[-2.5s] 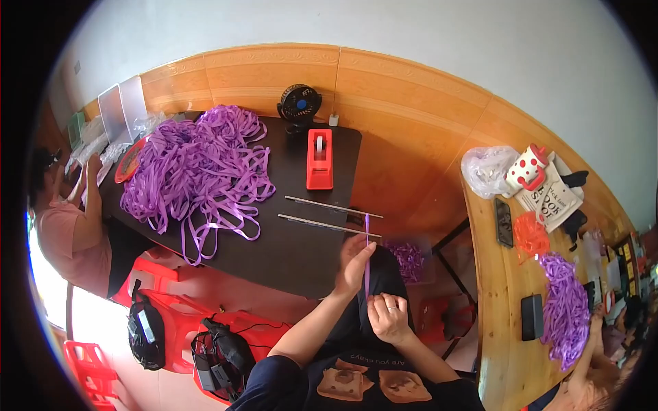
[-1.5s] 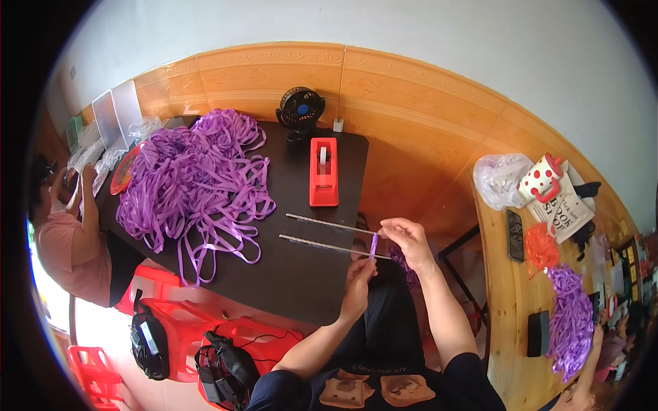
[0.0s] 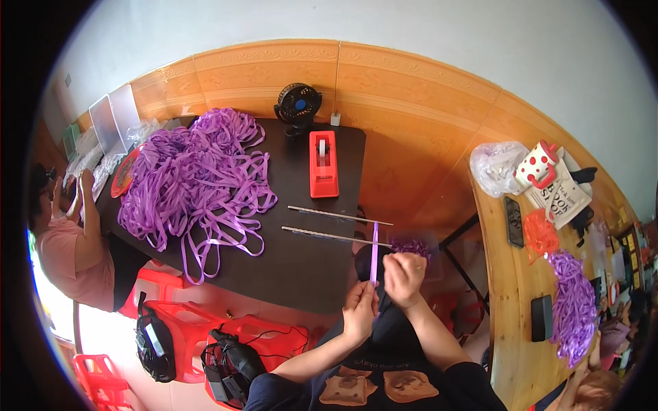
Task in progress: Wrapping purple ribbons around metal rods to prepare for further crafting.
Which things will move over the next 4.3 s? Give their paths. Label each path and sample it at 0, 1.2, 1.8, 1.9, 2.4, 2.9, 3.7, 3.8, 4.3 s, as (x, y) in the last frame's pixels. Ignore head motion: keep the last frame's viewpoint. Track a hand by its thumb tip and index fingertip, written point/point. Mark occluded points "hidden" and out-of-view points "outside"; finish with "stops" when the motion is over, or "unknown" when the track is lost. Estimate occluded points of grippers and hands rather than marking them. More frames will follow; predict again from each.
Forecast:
purple ribbon loop: (374, 257) (375, 274) (378, 204) (378, 211) (375, 242) (369, 249) (373, 253) (373, 251) (374, 237)
left hand: (370, 285)/(378, 288) (345, 322)/(363, 320) (371, 257)/(376, 253) (368, 246)/(373, 243) (377, 240)/(373, 226) (365, 270)/(371, 269) (363, 300)/(371, 304) (362, 301)/(372, 307) (366, 296)/(376, 297)
right hand: (390, 264)/(388, 259) (380, 294)/(377, 282) (377, 183)/(375, 189) (377, 190)/(374, 196) (374, 233)/(369, 236) (362, 289)/(357, 289) (372, 292)/(368, 281) (371, 294)/(367, 285) (387, 253)/(384, 244)

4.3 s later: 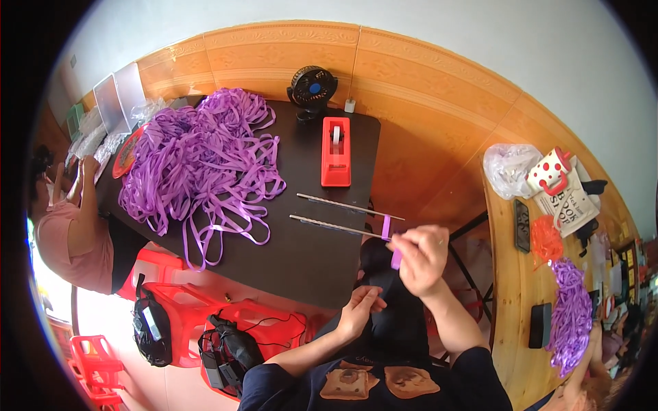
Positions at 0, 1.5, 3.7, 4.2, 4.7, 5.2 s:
piece of clear tape: hidden hidden (343, 152) (345, 166) (362, 182) (391, 219)
left hand: (371, 289)/(381, 291) (380, 237)/(383, 227) (368, 229)/(397, 239) (375, 237)/(395, 234) (370, 232)/(396, 241) (365, 234)/(393, 244)
right hand: (399, 249)/(397, 240) (381, 242)/(374, 237) (345, 156)/(346, 163) (346, 174)/(346, 179) (356, 189)/(359, 193) (398, 228)/(399, 231)

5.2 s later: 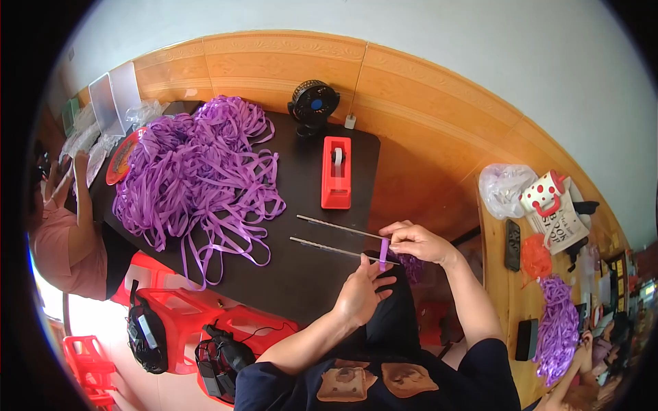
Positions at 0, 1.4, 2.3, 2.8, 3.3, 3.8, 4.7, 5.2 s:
right hand: (394, 250)/(394, 252) (378, 247)/(390, 248) (388, 255)/(383, 255) (374, 256)/(367, 254) (390, 248)/(397, 227) (382, 248)/(392, 223) (403, 241)/(378, 223) (383, 247)/(378, 224)

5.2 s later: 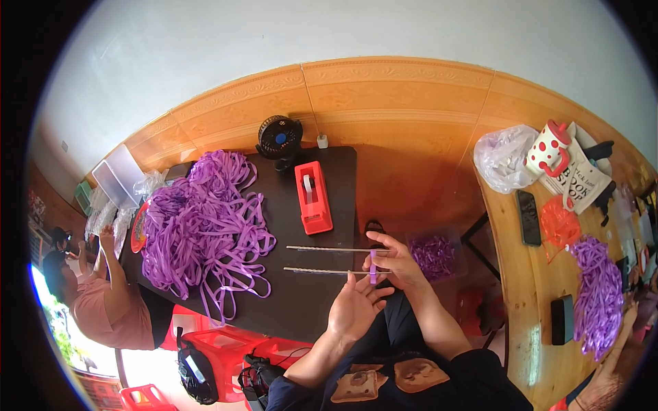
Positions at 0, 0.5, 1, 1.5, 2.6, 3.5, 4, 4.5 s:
purple ribbon loop: hidden hidden (236, 279) (304, 296) (355, 325) (393, 321) (407, 284) (385, 259)
left hand: (347, 273)/(380, 274) (371, 287)/(386, 280) (279, 297)/(271, 290) (312, 315)/(309, 307) (335, 305)/(339, 295) (385, 328)/(390, 321) (400, 301)/(406, 299) (382, 280)/(391, 276)
right hand: (376, 258)/(370, 235) (380, 248)/(369, 240) (447, 235)/(449, 225) (352, 322)/(339, 317) (403, 339)/(387, 338) (404, 308)/(398, 300) (413, 268)/(406, 262) (387, 238)/(380, 232)

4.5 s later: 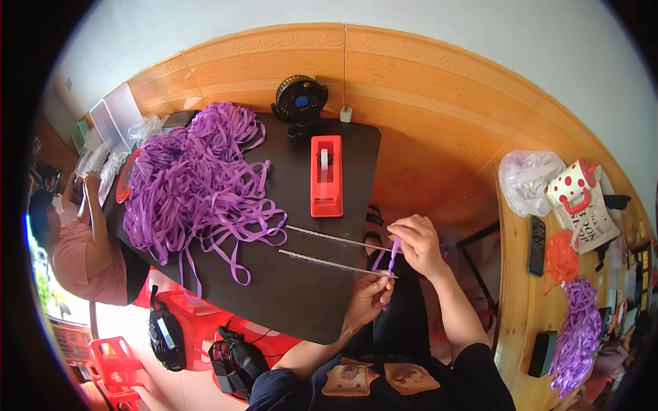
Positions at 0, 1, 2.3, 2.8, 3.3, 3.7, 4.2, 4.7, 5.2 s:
purple ribbon loop: (393, 258) (381, 263) (368, 300) (369, 290) (368, 294) (372, 301) (401, 296) (411, 324) (388, 369)
left hand: (384, 279)/(394, 276) (377, 284)/(385, 283) (356, 358)/(360, 357) (356, 350)/(357, 337) (352, 356)/(356, 351) (366, 347)/(368, 345) (393, 287)/(395, 287) (400, 318)/(406, 321) (377, 364)/(380, 363)
right hand: (400, 236)/(394, 229) (373, 255)/(370, 252) (360, 337)/(359, 339) (354, 349)/(354, 347) (354, 348)/(354, 347) (357, 353)/(358, 352) (413, 342)/(414, 339) (430, 342)/(434, 336) (394, 363)/(392, 360)

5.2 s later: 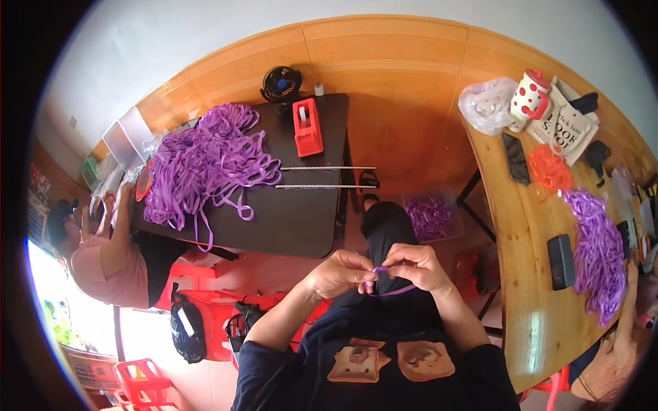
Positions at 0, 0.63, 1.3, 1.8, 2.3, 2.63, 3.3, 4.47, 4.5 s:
purple ribbon loop: (385, 282) (380, 290) (384, 290) (380, 294) (381, 293) (377, 294) (370, 304) (382, 287) (382, 286)
left hand: (371, 275)/(375, 276) (374, 296)/(374, 293) (378, 295)/(381, 291) (378, 287)/(379, 285) (373, 295)/(374, 288) (374, 291)/(375, 285) (372, 292)/(375, 301) (371, 282)/(367, 282) (371, 280)/(366, 280)
right hand: (389, 274)/(386, 269) (390, 286)/(386, 282) (391, 287)/(388, 285) (389, 282)/(386, 278) (385, 287)/(385, 284) (387, 278)/(387, 277) (377, 291)/(378, 287) (385, 273)/(384, 274) (386, 272)/(385, 272)

